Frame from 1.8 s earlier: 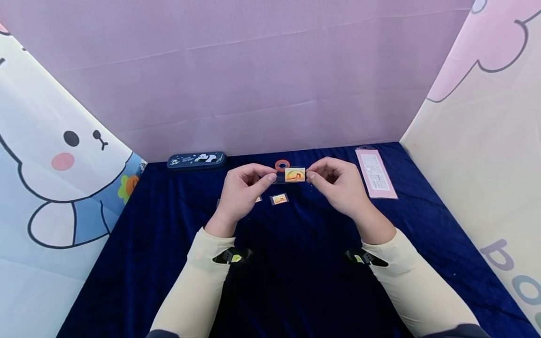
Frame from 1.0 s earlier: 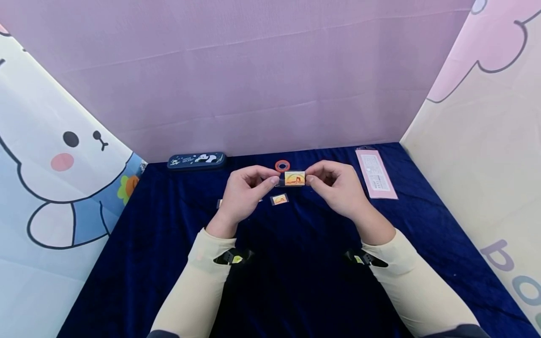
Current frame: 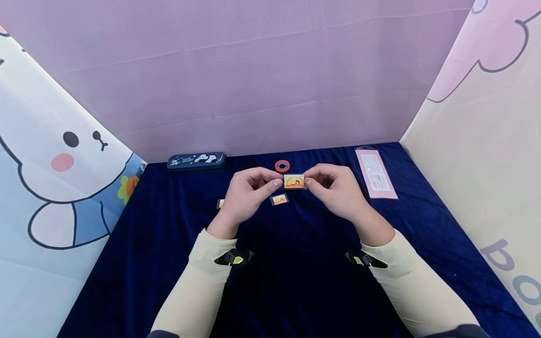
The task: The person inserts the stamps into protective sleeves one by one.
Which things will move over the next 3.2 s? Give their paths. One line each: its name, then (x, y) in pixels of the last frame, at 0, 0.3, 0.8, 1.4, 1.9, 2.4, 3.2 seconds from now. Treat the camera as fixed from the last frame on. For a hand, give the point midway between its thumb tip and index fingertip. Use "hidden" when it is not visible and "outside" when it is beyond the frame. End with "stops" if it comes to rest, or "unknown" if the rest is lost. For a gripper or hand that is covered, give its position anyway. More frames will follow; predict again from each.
right hand: (302, 181) (302, 181) (302, 182) (302, 181) (303, 179) (312, 171) (337, 156)

